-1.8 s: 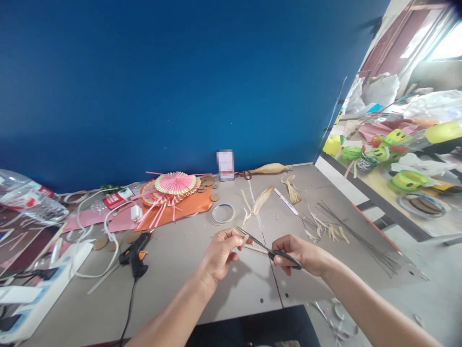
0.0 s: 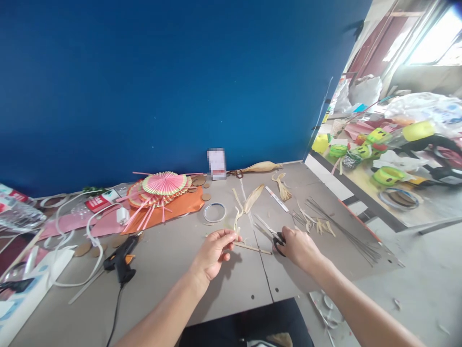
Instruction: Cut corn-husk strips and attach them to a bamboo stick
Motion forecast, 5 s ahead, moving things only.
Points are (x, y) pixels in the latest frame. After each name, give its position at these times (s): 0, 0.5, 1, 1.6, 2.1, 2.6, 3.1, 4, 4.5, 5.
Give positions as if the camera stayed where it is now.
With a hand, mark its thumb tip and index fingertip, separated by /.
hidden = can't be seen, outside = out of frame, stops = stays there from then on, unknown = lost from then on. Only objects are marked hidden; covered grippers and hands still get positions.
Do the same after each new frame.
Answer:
short corn-husk strip: (238, 236) (248, 232) (258, 238) (270, 235) (280, 231) (289, 227) stops
long curved corn-husk strip: (237, 217) (237, 217) (237, 217) (237, 217) (237, 217) (231, 210) (215, 201) (223, 209) (225, 210) (223, 206)
left hand: (237, 235)/(235, 238) (248, 231)/(247, 235) (258, 236)/(258, 240) (267, 256)/(265, 258) (231, 229)/(231, 224) (235, 214)/(235, 217) (225, 209)/(226, 209) (233, 205)/(234, 206) (228, 195)/(228, 195) (227, 190)/(227, 190)
right hand: (280, 245)/(285, 242) (283, 244)/(285, 239) (258, 234)/(260, 238) (272, 226)/(275, 236) (272, 224)/(270, 220) (243, 224)/(241, 221) (239, 211)/(237, 217) (236, 220)/(235, 228) (235, 220)/(235, 222) (234, 213)/(232, 217)

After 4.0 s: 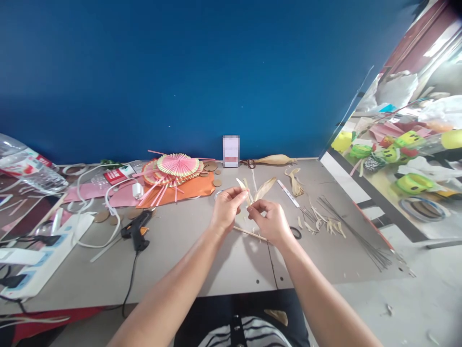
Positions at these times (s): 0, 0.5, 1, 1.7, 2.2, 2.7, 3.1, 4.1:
black-handled scissors: (292, 232) hidden hidden hidden (282, 233) stops
long curved corn-husk strip: (246, 194) (248, 194) (246, 190) (253, 189) (220, 184) (233, 193) (233, 194) (251, 200)
left hand: (250, 192)/(249, 193) (247, 182)/(245, 182) (245, 177)/(244, 177) (250, 194)/(247, 190) (241, 196)/(240, 197) (244, 203)/(242, 207) (243, 206)/(242, 209) (250, 218)/(248, 222)
right hand: (251, 208)/(249, 215) (250, 207)/(249, 209) (250, 200)/(248, 205) (265, 182)/(259, 176) (292, 236)/(292, 235) (289, 242)/(290, 239) (297, 241)/(296, 239) (286, 239)/(292, 239)

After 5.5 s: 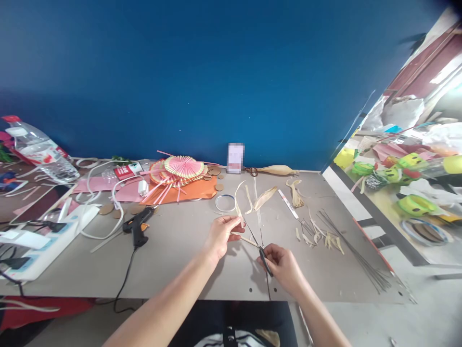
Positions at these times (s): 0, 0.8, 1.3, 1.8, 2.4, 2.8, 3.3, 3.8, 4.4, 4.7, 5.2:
black-handled scissors: (261, 252) (262, 253) (263, 254) (264, 254) (264, 255) (264, 256) (265, 257) stops
long curved corn-husk strip: (237, 202) (240, 205) (241, 205) (241, 205) (241, 208) (241, 209) (242, 212) (244, 216) (244, 218) (246, 222) (245, 225)
left hand: (243, 218)/(243, 223) (246, 221)/(247, 225) (247, 222)/(248, 226) (246, 220)/(247, 225) (248, 222)/(248, 228) (246, 224)/(247, 230) (245, 226)/(246, 231) (244, 229)/(246, 234) (244, 227)/(243, 231) (244, 230)/(243, 233) (243, 233)/(241, 232)
right hand: (257, 258)/(265, 262) (258, 259)/(263, 264) (259, 259)/(266, 265) (261, 260)/(268, 266) (262, 262)/(270, 267) (261, 262)/(270, 268) (261, 267)/(270, 269) (262, 268)/(272, 269) (263, 269)/(273, 270) (267, 266)/(275, 271) (265, 265)/(275, 269)

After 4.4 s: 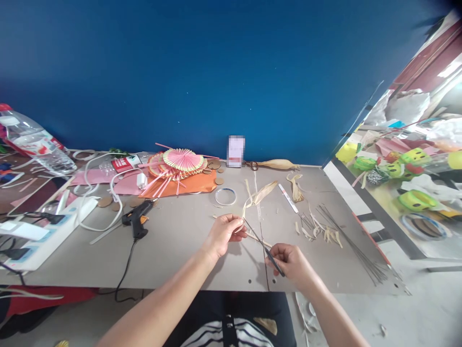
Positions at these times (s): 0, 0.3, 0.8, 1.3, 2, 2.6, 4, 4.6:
long curved corn-husk strip: (244, 211) (246, 215) (245, 219) (241, 219) (239, 221) (237, 219) (240, 222) (240, 223)
left hand: (244, 220)/(243, 224) (244, 224)/(243, 226) (243, 227)/(241, 225) (239, 219)/(236, 221) (243, 225)/(241, 225) (244, 224)/(243, 224) (245, 226)/(245, 229) (247, 230)/(247, 233)
right hand: (262, 261)/(272, 262) (266, 259)/(275, 263) (265, 257)/(274, 262) (262, 257)/(272, 260) (271, 255)/(279, 260) (272, 254)/(279, 259) (272, 255)/(282, 254) (273, 255)/(283, 254)

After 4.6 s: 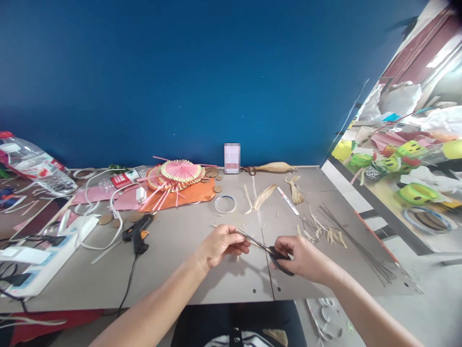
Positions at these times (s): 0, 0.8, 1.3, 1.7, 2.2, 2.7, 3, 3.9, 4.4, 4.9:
black-handled scissors: (270, 251) (271, 252) (272, 252) (287, 243) (283, 248) stops
bamboo stick: (251, 243) (251, 243) (251, 243) (251, 243) (251, 243) (240, 238) (241, 212) (236, 211) (231, 220) (227, 223)
long curved corn-husk strip: (239, 231) (240, 233) (242, 232) (239, 229) (229, 229) (227, 231) (233, 229) (238, 233) stops
left hand: (246, 238)/(247, 241) (248, 241)/(249, 243) (248, 240)/(248, 243) (239, 228)/(243, 234) (226, 226)/(231, 229) (225, 231)/(230, 232) (231, 230)/(237, 230) (239, 233)/(240, 236) (239, 235)/(241, 240) (240, 236)/(237, 244)
right hand: (274, 262)/(284, 260) (275, 264)/(286, 261) (274, 259)/(286, 260) (295, 248)/(299, 248) (294, 257)/(296, 252) (257, 244)/(256, 248) (255, 233)/(254, 238) (248, 232)/(246, 232) (244, 239)/(240, 234) (247, 244)/(236, 236)

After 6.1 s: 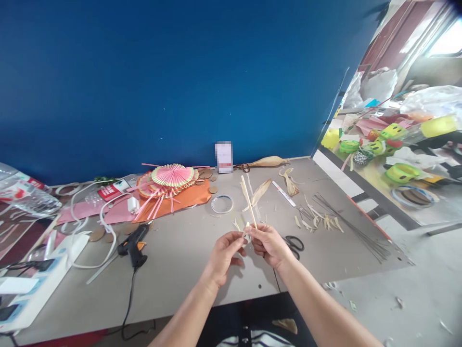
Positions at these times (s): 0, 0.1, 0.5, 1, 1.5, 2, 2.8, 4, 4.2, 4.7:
bamboo stick: (250, 204) (250, 204) (230, 222) (226, 229) (226, 227) (230, 233) (229, 221) (226, 223) (225, 225) (224, 229)
long curved corn-husk strip: (242, 230) (242, 230) (242, 229) (241, 232) (245, 242) (252, 253) (246, 234) (245, 235) (244, 238) (244, 254)
left hand: (244, 238)/(246, 238) (246, 238)/(246, 240) (243, 236)/(244, 240) (244, 241)/(244, 244) (244, 245)/(244, 250) (250, 255)/(254, 258) (238, 245)/(239, 249) (240, 247)/(242, 249) (242, 245)/(242, 250) (243, 255)/(244, 261)
right hand: (247, 228)/(252, 236) (247, 228)/(252, 236) (248, 233)/(251, 245) (246, 237)/(253, 250) (247, 239)/(253, 254) (255, 249)/(263, 266) (252, 241)/(250, 254) (243, 240)/(245, 252) (243, 241)/(247, 253) (247, 254)/(250, 264)

